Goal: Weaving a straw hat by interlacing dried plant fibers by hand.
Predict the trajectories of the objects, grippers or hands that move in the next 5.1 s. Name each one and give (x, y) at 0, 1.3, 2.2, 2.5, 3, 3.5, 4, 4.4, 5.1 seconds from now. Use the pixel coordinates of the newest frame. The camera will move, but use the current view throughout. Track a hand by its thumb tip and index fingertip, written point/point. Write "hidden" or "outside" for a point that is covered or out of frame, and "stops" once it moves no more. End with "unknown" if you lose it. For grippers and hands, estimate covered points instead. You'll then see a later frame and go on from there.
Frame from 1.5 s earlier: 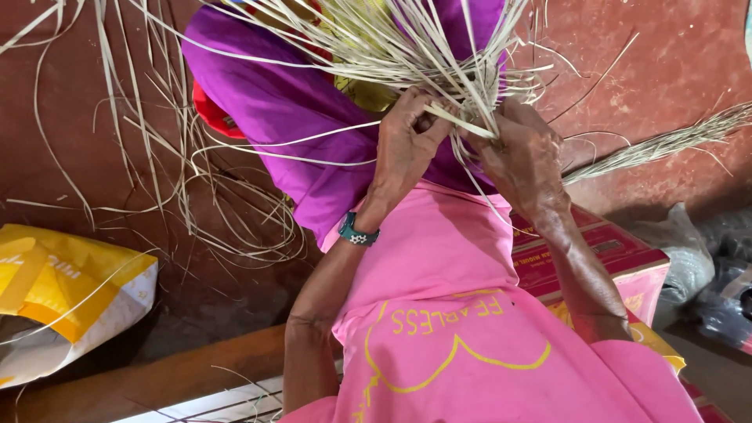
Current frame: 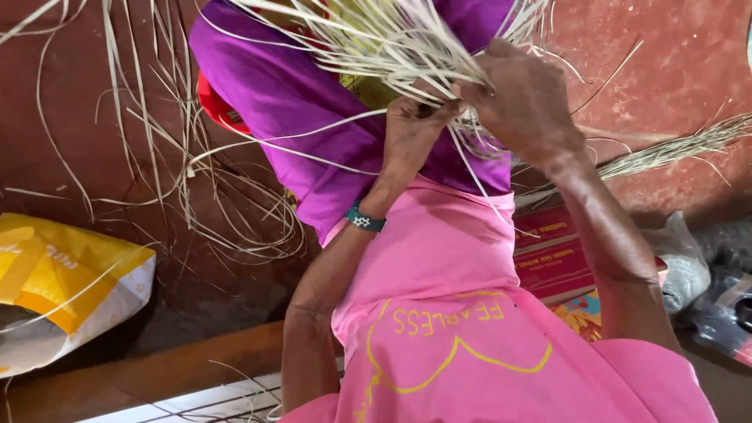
partly woven straw hat with loose fibers: (468, 100) (484, 97) (486, 101) (485, 98) (482, 96) (485, 98) (503, 93) (509, 92) (491, 92)
left hand: (464, 110)/(461, 103) (469, 105)/(465, 95) (462, 114)/(468, 100) (470, 109)/(475, 103) (470, 112)/(470, 100) (464, 114)/(467, 93) (477, 98)/(475, 77) (482, 91)/(478, 86) outside
right hand: (456, 80)/(469, 86) (487, 95)/(505, 96) (499, 118)/(516, 113) (479, 122)/(484, 102) (492, 87)/(499, 88) (490, 107)/(493, 97) (588, 155)/(629, 133) (511, 126)/(506, 100) (541, 179)/(535, 151)

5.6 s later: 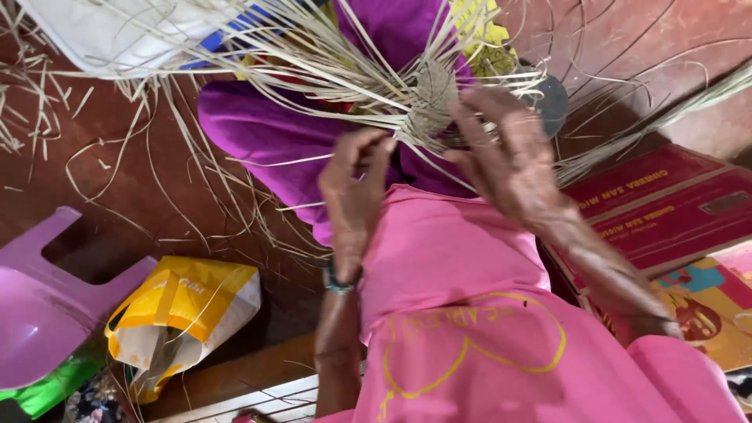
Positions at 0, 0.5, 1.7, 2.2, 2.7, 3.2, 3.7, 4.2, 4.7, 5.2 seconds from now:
partly woven straw hat with loose fibers: (430, 100) (424, 98) (426, 102) (431, 95) (442, 96) (406, 92) (402, 103) (394, 117) stops
left hand: (387, 139)/(378, 132) (378, 128)/(383, 121) (409, 116)/(395, 102) (402, 123)/(390, 114) (368, 156)/(364, 131) (405, 106)/(365, 79) (372, 175)/(370, 168) (377, 117)/(378, 108) (380, 112)/(374, 110) (345, 125)/(341, 114)
right hand: (446, 153)/(456, 108) (415, 161)/(428, 125) (421, 143)/(422, 125) (409, 117)/(400, 110) (395, 154)/(381, 128) (399, 105)/(387, 94) (390, 118)/(389, 108) (389, 120)/(388, 118) (390, 115)/(393, 118) (393, 114)/(392, 123)

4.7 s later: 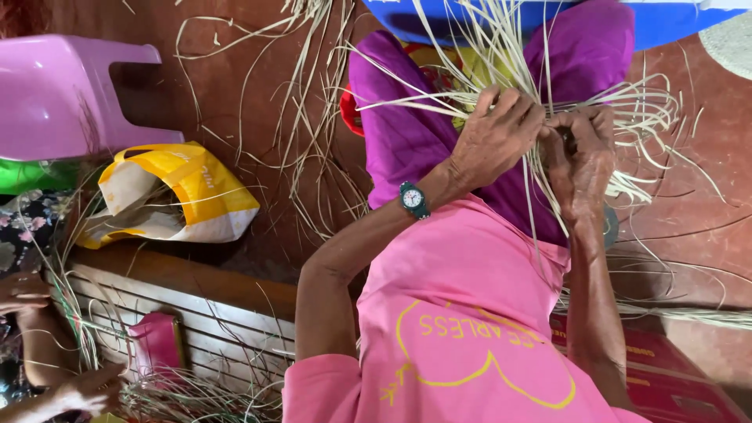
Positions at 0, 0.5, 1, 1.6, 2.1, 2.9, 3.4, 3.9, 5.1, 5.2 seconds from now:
partly woven straw hat with loose fibers: (550, 127) (546, 128) (553, 138) (558, 144) (557, 146) (545, 132) (567, 145) (558, 153) (570, 149) (569, 147)
left hand: (536, 119)/(533, 114) (498, 114)/(505, 102) (153, 120)/(164, 110) (514, 149)/(504, 133) (522, 146)/(504, 157) (528, 160)/(531, 158) (529, 160)/(532, 159) (527, 156)/(523, 158) stops
right hand: (547, 124)/(548, 126) (547, 125)/(544, 130) (545, 133)/(560, 130) (556, 138)/(547, 125) (574, 128)/(564, 120) (521, 141)/(518, 137) (545, 164)/(547, 165) (711, 175)/(689, 188) (541, 174)/(552, 165) (539, 171)/(549, 162)

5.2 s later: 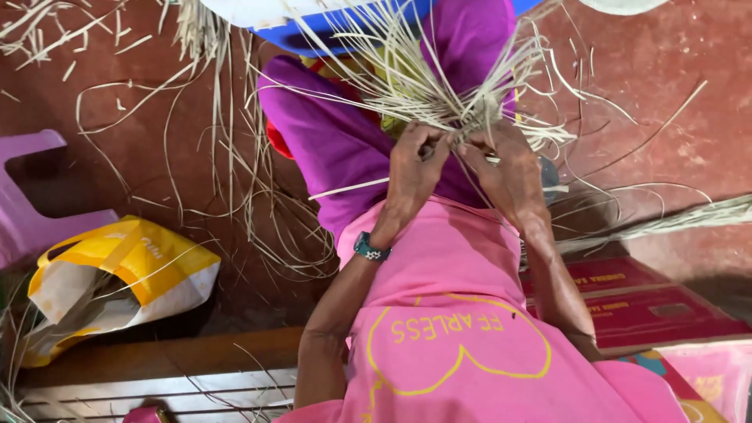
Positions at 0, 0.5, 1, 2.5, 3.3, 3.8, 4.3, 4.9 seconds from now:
left hand: (449, 138)/(445, 138) (452, 136)/(451, 136) (450, 138)/(449, 140) (453, 132)/(449, 135) (453, 129)/(448, 139) (457, 131)/(455, 141) (471, 133)/(471, 116) (464, 132)/(459, 132)
right hand: (460, 147)/(466, 136) (468, 152)/(471, 148) (457, 127)/(456, 127) (452, 134)/(443, 116) (474, 156)/(476, 155) (467, 144)/(462, 144) (462, 127)/(462, 123) (491, 130)/(496, 99)

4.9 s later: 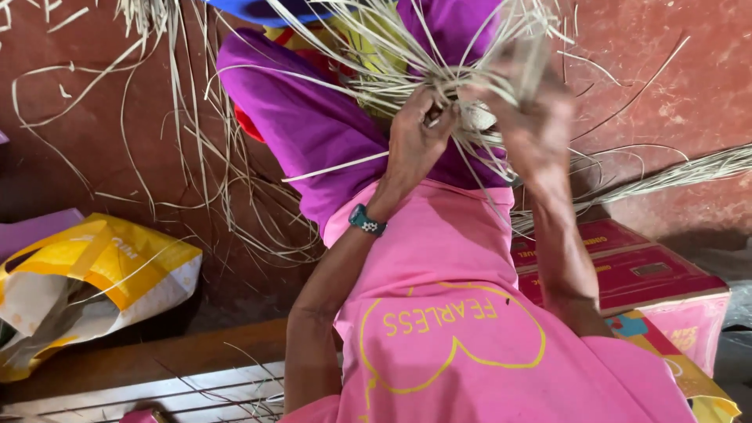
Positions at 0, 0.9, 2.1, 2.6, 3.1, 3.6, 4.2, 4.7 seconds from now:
left hand: (452, 112)/(446, 113) (460, 112)/(458, 108) (441, 116)/(454, 111) (454, 117)/(459, 108) (459, 116)/(463, 108) (454, 117)/(449, 111) (455, 108)/(458, 86) (459, 104)/(459, 96)
right hand: (485, 114)/(488, 77) (459, 128)/(462, 117) (482, 139)/(485, 117) (516, 122)/(517, 117) (478, 136)/(484, 143) (473, 127)/(472, 128) (461, 103)/(456, 90) (503, 102)/(499, 89)

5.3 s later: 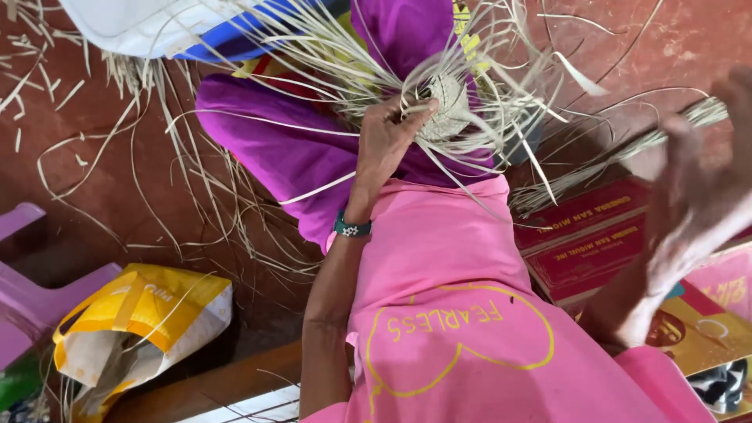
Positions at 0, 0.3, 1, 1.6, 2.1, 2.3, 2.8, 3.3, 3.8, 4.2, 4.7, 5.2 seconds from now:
left hand: (438, 103)/(431, 118) (437, 98)/(443, 105) (433, 92)/(437, 91) (423, 96)/(430, 88) (436, 102)/(434, 93) (433, 102)/(427, 97) (426, 102)/(416, 103) outside/(225, 18) (399, 135)/(400, 142) (410, 132)/(411, 138) (394, 144)/(398, 141) (424, 111)/(420, 108)
right hand: (596, 136)/(598, 143) (450, 154)/(452, 150) (441, 123)/(445, 105) (448, 128)/(447, 121) (454, 125)/(458, 120) (446, 166)/(448, 154) (417, 156)/(429, 120) (440, 164)/(433, 112) (422, 154)/(422, 115) (424, 167)/(415, 136) (426, 153)/(411, 129) (434, 156)/(433, 131)

